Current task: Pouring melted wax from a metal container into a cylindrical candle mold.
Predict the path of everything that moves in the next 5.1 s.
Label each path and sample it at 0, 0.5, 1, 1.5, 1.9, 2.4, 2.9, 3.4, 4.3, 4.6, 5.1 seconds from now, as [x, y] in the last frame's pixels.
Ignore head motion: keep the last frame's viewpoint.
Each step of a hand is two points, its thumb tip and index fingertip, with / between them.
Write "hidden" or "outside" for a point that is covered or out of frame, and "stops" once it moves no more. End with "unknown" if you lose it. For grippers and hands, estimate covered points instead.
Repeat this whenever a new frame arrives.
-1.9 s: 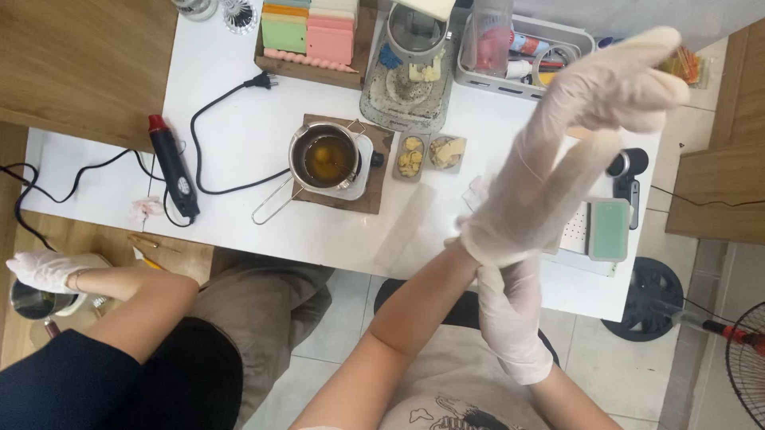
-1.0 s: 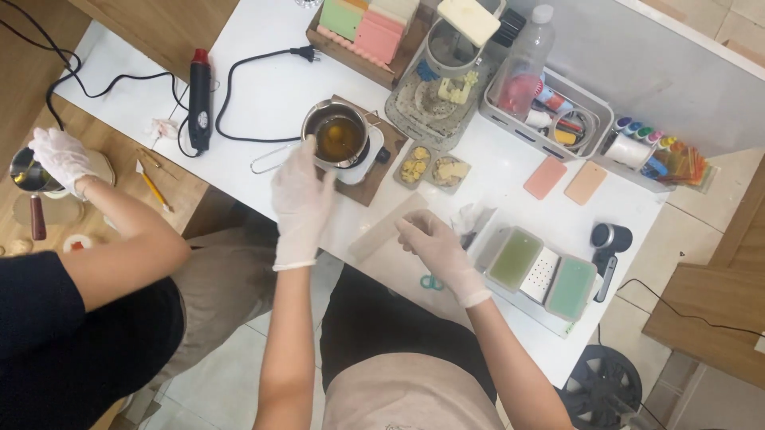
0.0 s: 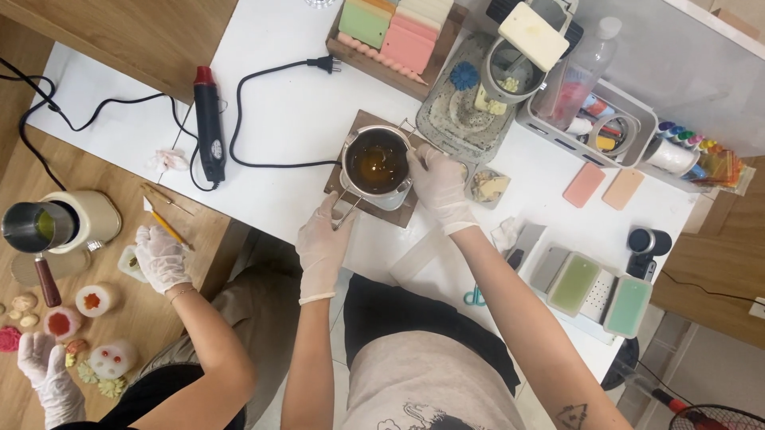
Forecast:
translucent cylindrical candle mold: [417, 257] [417, 257] [417, 257] [417, 257] [417, 257] [417, 257] [417, 257] [432, 233] [444, 228] [369, 266] [310, 279]
left hand: [355, 216]/[335, 195] [353, 215]/[336, 195] [353, 216]/[337, 195] [355, 214]/[337, 194] [355, 214]/[337, 194] [355, 213]/[337, 194] [360, 215]/[334, 191] [424, 255]/[406, 226] [451, 253]/[441, 229] [402, 281]/[382, 260] [332, 290]/[295, 252]
right hand: [409, 155]/[417, 161] [415, 144]/[421, 156] [409, 156]/[419, 164] [427, 146]/[427, 162] [421, 150]/[428, 164] [412, 152]/[421, 169] [410, 155]/[421, 166] [483, 156]/[466, 165] [494, 235]/[487, 225] [443, 218]/[437, 218] [353, 214]/[343, 209]

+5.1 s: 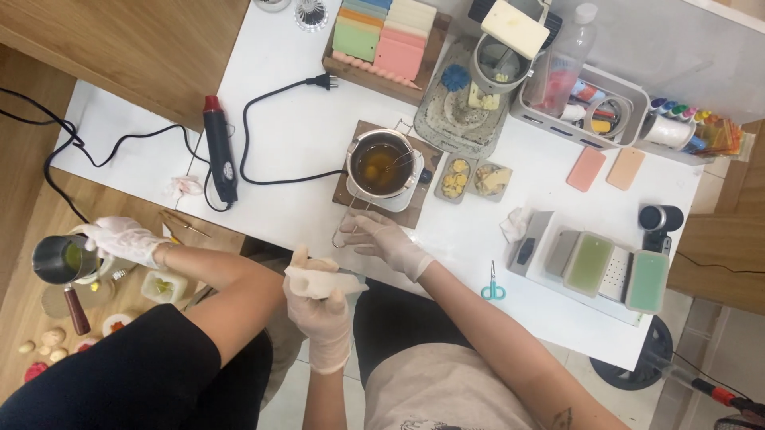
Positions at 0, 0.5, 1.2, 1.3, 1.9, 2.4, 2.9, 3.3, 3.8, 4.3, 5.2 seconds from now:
translucent cylindrical candle mold: [323, 283] [315, 232] [335, 251] [364, 258] [414, 270] [445, 285] [440, 262] [457, 231] [465, 217] [456, 224] [456, 224]
small square tub of pale wax chips: [491, 179] [491, 179] [473, 177] [475, 179] [490, 174] [512, 168] [526, 174] [516, 163] stops
left hand: [344, 285]/[306, 252] [338, 229]/[300, 206] [341, 242]/[340, 229] [367, 248]/[371, 236] [418, 263]/[415, 249] [459, 282]/[443, 264] [483, 253]/[459, 240] [478, 227]/[462, 216] [489, 225]/[467, 198] [444, 255]/[430, 244] [310, 91]/[317, 93]
right hand: [359, 218]/[350, 215] [399, 224]/[386, 235] [472, 193]/[490, 148] [465, 193]/[482, 139] [480, 187]/[493, 158] [502, 184]/[514, 153] [491, 188]/[513, 160] [510, 228]/[534, 200] [503, 245]/[525, 215] [495, 240]/[504, 202] [487, 220]/[490, 195]

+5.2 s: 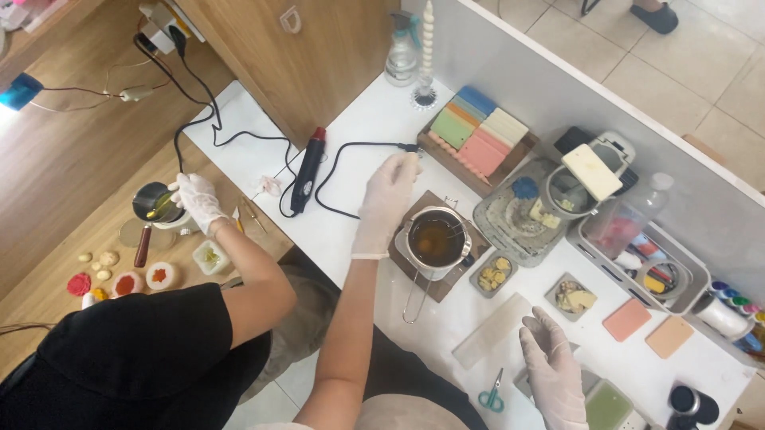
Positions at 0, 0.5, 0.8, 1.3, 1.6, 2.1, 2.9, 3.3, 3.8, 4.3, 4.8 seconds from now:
left hand: [413, 161]/[417, 163] [429, 167]/[435, 167] [424, 165]/[431, 164] [414, 182]/[418, 178] [426, 206]/[425, 204] [514, 140]/[567, 158] [405, 167]/[432, 167] [472, 49]/[498, 60] [356, 19]/[363, 15] [163, 71]/[163, 77] [143, 41]/[167, 58]
right hand: [525, 335]/[536, 312] [497, 320]/[505, 297] [503, 319]/[510, 300] [509, 320]/[517, 303] [507, 321]/[509, 304] [512, 322]/[511, 306] [512, 314]/[513, 300] [516, 320]/[516, 305] [508, 325]/[511, 312] [502, 306]/[506, 298] [391, 224]/[388, 211]

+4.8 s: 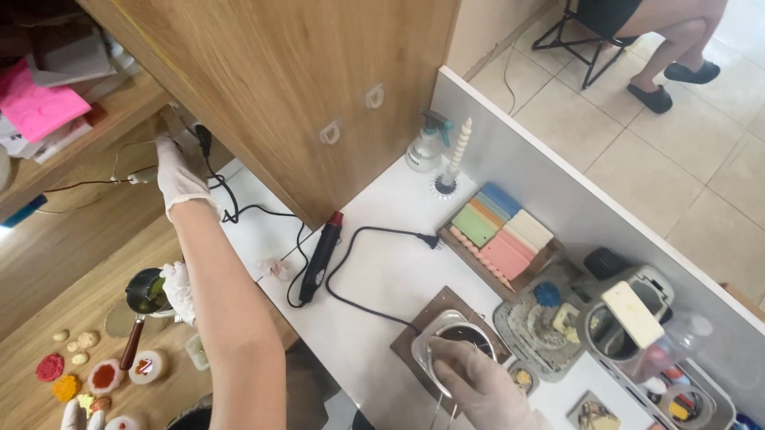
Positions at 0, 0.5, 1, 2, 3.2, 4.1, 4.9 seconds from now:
black heat gun power plug: [203, 139] hidden hidden [449, 256] [524, 77] [229, 164] hidden
left hand: [152, 116]/[176, 126] [178, 135]/[195, 127] [182, 140]/[197, 130] [360, 192]/[358, 188] [218, 178]/[222, 185] [202, 131]/[214, 132] [164, 323]/[131, 308]
right hand: [438, 368]/[431, 343] [231, 225]/[240, 192] [257, 211]/[259, 215] [427, 285]/[447, 276] [508, 119]/[486, 115] [236, 186]/[232, 191] [237, 173]/[237, 174]

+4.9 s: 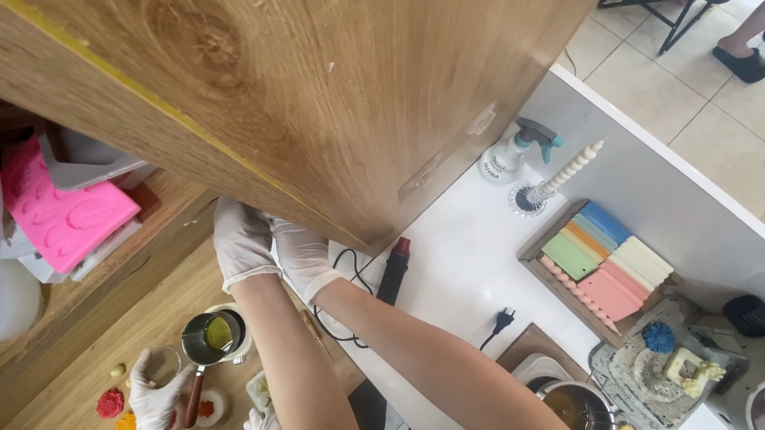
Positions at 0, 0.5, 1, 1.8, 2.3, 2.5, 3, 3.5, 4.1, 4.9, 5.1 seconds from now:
black heat gun power plug: hidden hidden hidden hidden hidden hidden [274, 179] [282, 176] [279, 181] [325, 277] [431, 314]
left hand: [189, 367]/[151, 351] [148, 358]/[106, 343] [133, 384]/[157, 362] [234, 162]/[248, 161] [246, 163]/[259, 158] [240, 160]/[259, 156] [244, 155]/[251, 154] [247, 154]/[251, 156] [252, 160]/[255, 168] [243, 152]/[253, 150] [240, 163]/[246, 152]
right hand: [273, 209]/[272, 210] [261, 192]/[263, 191] [251, 188]/[251, 189] [252, 160]/[250, 168] [259, 164]/[267, 159] [257, 160]/[266, 155] [266, 181]/[273, 187] [281, 173]/[278, 194] [275, 176]/[265, 197] [330, 282]/[316, 293] [438, 312]/[403, 328]

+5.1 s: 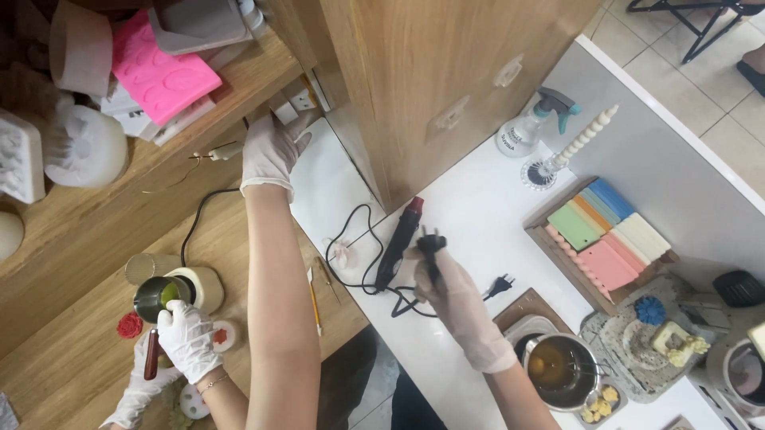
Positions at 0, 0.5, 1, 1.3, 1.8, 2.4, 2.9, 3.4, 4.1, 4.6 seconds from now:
black heat gun power plug: [430, 246] [572, 377] outside [588, 408] [501, 330] [481, 266] [474, 290] stops
white multi-socket adapter: [286, 113] [279, 107] [279, 107] [279, 107] [290, 92] [346, 225] [375, 277] [336, 274] [320, 251] [346, 248]
white adapter with lamp plug and thin wires: hidden [293, 86] [293, 86] [293, 86] [309, 87] [358, 218] [391, 249] [412, 240] [390, 236] [383, 230]
left hand: [268, 109]/[274, 104] [282, 201]/[315, 192] [331, 283]/[352, 267] [326, 255]/[347, 246] [296, 79]/[305, 84] [340, 214]/[355, 208] [386, 254]/[386, 252] [328, 233]/[350, 234] [352, 236]/[334, 209] [352, 216]/[355, 234]
right hand: [437, 247]/[403, 263] [577, 361]/[515, 348] [586, 412]/[557, 393] [566, 382]/[539, 370] [486, 325]/[489, 320] [478, 269]/[485, 267] [392, 231]/[399, 249] [430, 215]/[411, 215] [414, 210]/[396, 213] [396, 209]/[388, 211]

